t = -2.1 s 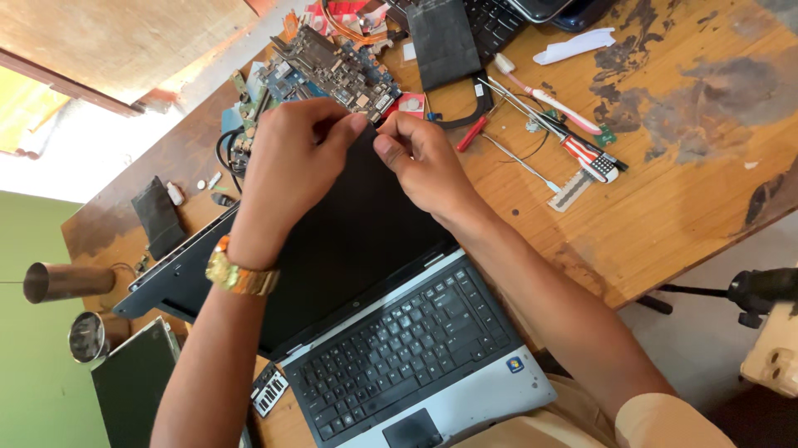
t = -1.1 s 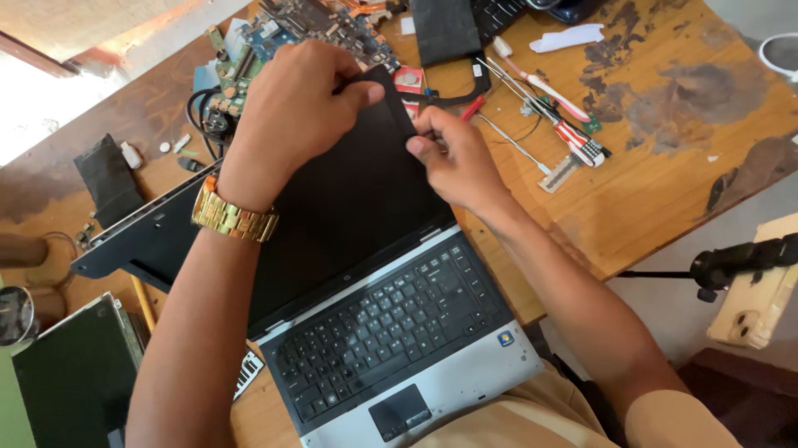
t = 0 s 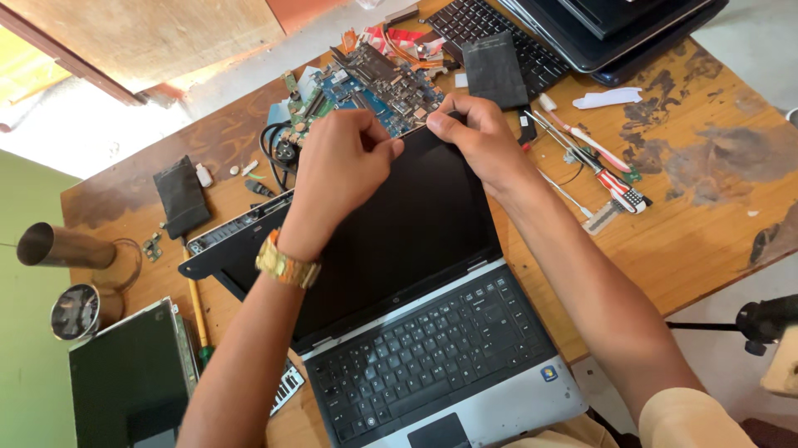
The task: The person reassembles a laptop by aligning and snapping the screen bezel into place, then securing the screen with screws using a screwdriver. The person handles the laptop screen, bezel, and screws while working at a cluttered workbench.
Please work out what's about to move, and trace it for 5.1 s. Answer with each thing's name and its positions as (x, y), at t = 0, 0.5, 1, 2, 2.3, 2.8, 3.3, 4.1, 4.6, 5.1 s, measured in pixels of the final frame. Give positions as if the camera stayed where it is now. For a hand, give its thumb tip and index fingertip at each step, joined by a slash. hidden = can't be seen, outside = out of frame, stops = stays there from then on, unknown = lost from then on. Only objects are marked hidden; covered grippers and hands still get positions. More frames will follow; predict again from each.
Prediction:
left hand: (398, 145)/(382, 149) (394, 142)/(366, 135) (370, 159)/(380, 144) (379, 168)/(369, 167) (378, 166)/(370, 165) (383, 155)/(372, 163) (442, 130)/(429, 134) (472, 121)/(456, 119) (469, 112)/(453, 115) (467, 111)/(452, 114)
right hand: (431, 119)/(437, 129) (447, 118)/(435, 132) (436, 125)/(433, 130) (414, 133)/(425, 131) (409, 139)/(418, 137) (444, 114)/(443, 127) (458, 109)/(455, 124) (466, 148)/(459, 153) (471, 173)/(474, 179) (476, 187)/(473, 190)

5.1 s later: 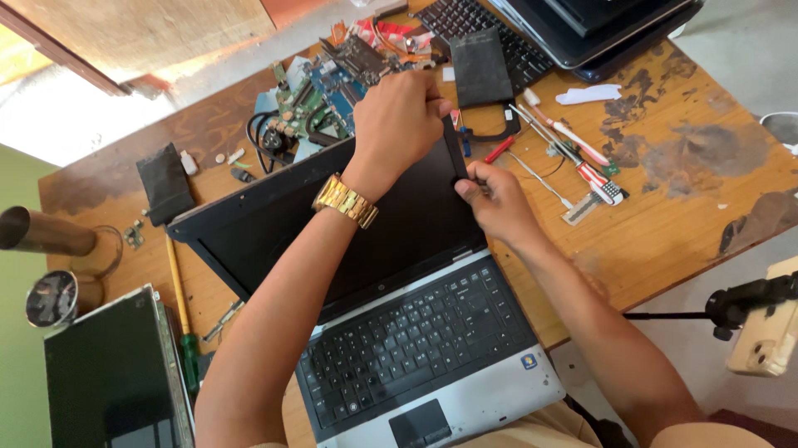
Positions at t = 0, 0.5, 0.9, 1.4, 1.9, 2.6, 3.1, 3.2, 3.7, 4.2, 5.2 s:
black and silver laptop: (378, 277) (377, 280) (372, 284) (379, 285) (380, 287) (382, 288) (370, 293) (370, 292) (372, 293) (365, 292) (368, 299)
left hand: (446, 105)/(431, 107) (430, 119)/(413, 105) (443, 303)/(438, 278) (460, 332)/(439, 288) (454, 330)/(436, 292) (416, 349)/(397, 309) (399, 349)/(378, 317) (395, 350)/(376, 320) (235, 322)/(264, 300) (244, 326)/(261, 294) (248, 326)/(266, 291)
right hand: (454, 182)/(452, 185) (475, 227)/(478, 226) (480, 244)/(473, 236) (447, 257)/(452, 218) (441, 272)/(457, 207) (442, 274)/(471, 212) (387, 301)/(405, 294) (383, 302)/(402, 296) (378, 307)/(401, 298) (360, 313)/(386, 305) (321, 343)/(347, 329)

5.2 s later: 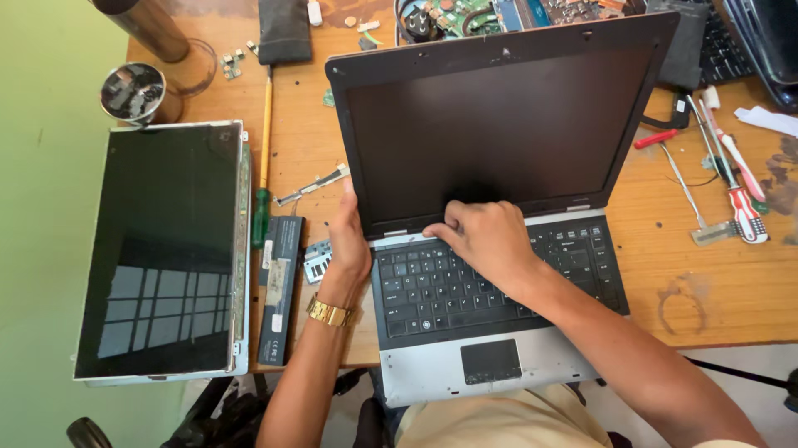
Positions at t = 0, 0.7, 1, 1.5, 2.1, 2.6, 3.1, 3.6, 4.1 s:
left hand: (347, 187)/(368, 163) (343, 185)/(369, 166) (346, 182)/(368, 162) (340, 182)/(365, 163) (340, 184)/(367, 162) (326, 162)/(379, 149) (330, 173)/(369, 155) (389, 231)/(383, 205) (373, 229)/(373, 213)
right hand: (425, 230)/(454, 228) (468, 219)/(500, 220) (476, 214)/(510, 219) (496, 209)/(533, 213) (487, 217)/(523, 214) (513, 209)/(550, 204) (508, 208)/(537, 204) (410, 233)/(432, 225) (410, 233)/(438, 226)

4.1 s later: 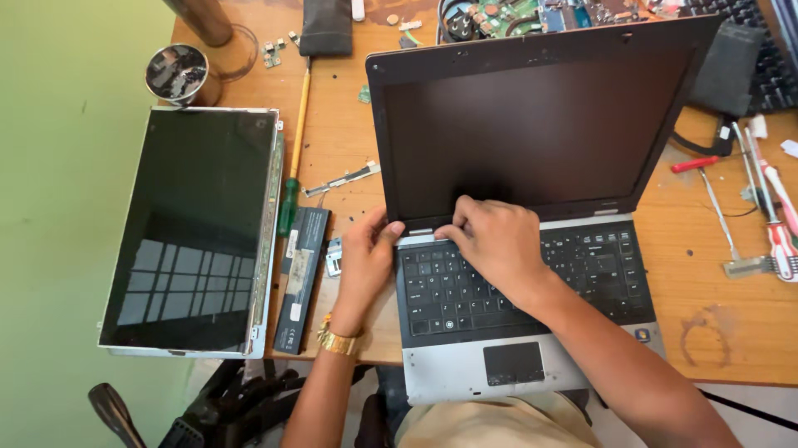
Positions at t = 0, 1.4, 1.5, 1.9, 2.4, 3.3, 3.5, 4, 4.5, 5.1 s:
black and silver laptop: (517, 209) (526, 205) (524, 206) (527, 206) (526, 207) (526, 202) (524, 203) (522, 209) (498, 201) (477, 196)
left hand: (399, 223)/(400, 208) (397, 201)/(398, 203) (398, 195)/(399, 200) (399, 190)/(404, 187) (394, 181)/(405, 180) (383, 122)/(388, 144) (385, 126)/(391, 142) (398, 184)/(394, 179) (397, 175)/(389, 177) (394, 171)/(384, 174)
right hand: (436, 230)/(465, 226) (442, 234)/(464, 231) (442, 235)/(464, 230) (441, 238)/(465, 232) (440, 242)/(465, 234) (443, 240)/(463, 233) (444, 241)/(464, 232) (434, 227)/(452, 221) (376, 135)/(381, 117) (386, 142)/(379, 141)

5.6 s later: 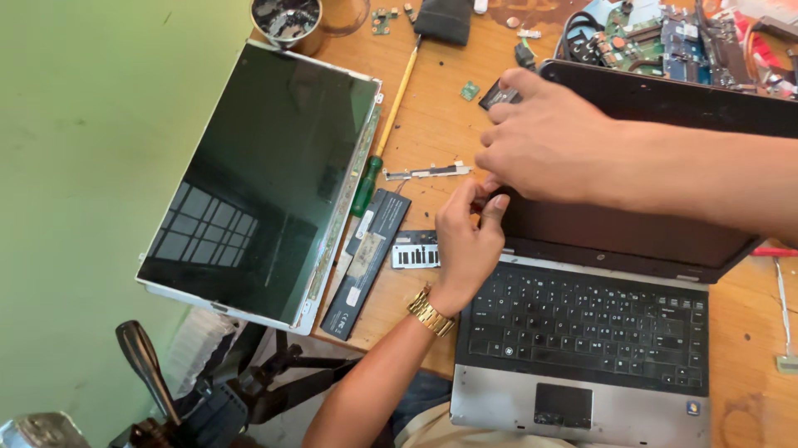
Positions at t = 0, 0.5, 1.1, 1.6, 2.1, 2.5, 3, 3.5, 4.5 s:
black and silver laptop: (605, 251) (609, 247) (604, 248) (605, 244) (595, 239) (590, 239) (581, 237) (583, 240) (565, 225)
left hand: (503, 195)/(492, 197) (503, 199)/(495, 194) (517, 173)/(508, 173) (517, 165)/(505, 177) (518, 162)/(505, 173) (520, 153)/(516, 164) (512, 151)/(506, 162) (516, 155)/(501, 152) (521, 154)/(498, 150)
right hand: (503, 177)/(506, 166) (507, 186)/(518, 172) (516, 134)/(528, 116) (516, 119)/(537, 110) (513, 128)/(518, 112) (520, 126)/(536, 117) (520, 134)/(527, 123) (525, 123)/(504, 99) (555, 112)/(528, 94)

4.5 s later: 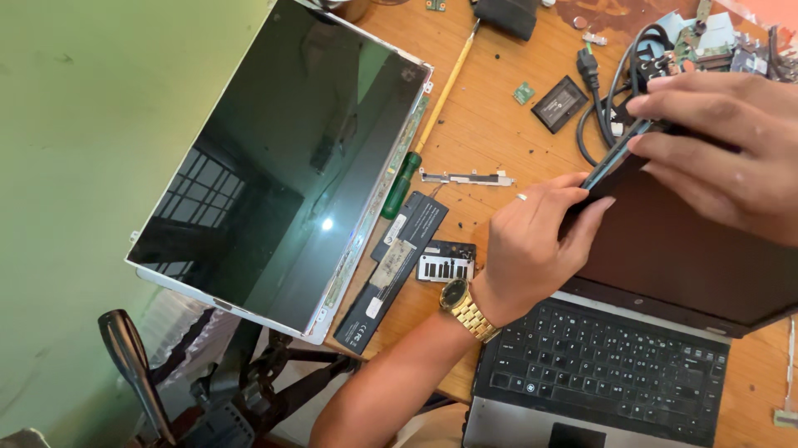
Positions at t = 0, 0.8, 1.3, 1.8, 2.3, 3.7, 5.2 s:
black and silver laptop: (642, 292) (644, 299) (646, 300) (642, 299) (628, 298) (647, 300) (656, 315)
left hand: (605, 202)/(582, 192) (603, 192)/(593, 177) (603, 183)/(600, 184) (596, 180)/(590, 182) (604, 186)/(587, 187) (581, 231)/(554, 224) (540, 273)/(527, 261)
right hand: (652, 161)/(634, 137) (632, 148)/(640, 124) (618, 161)/(640, 141) (604, 156)/(631, 141) (593, 179)/(607, 161) (607, 167)/(617, 147) (533, 265)/(545, 249)

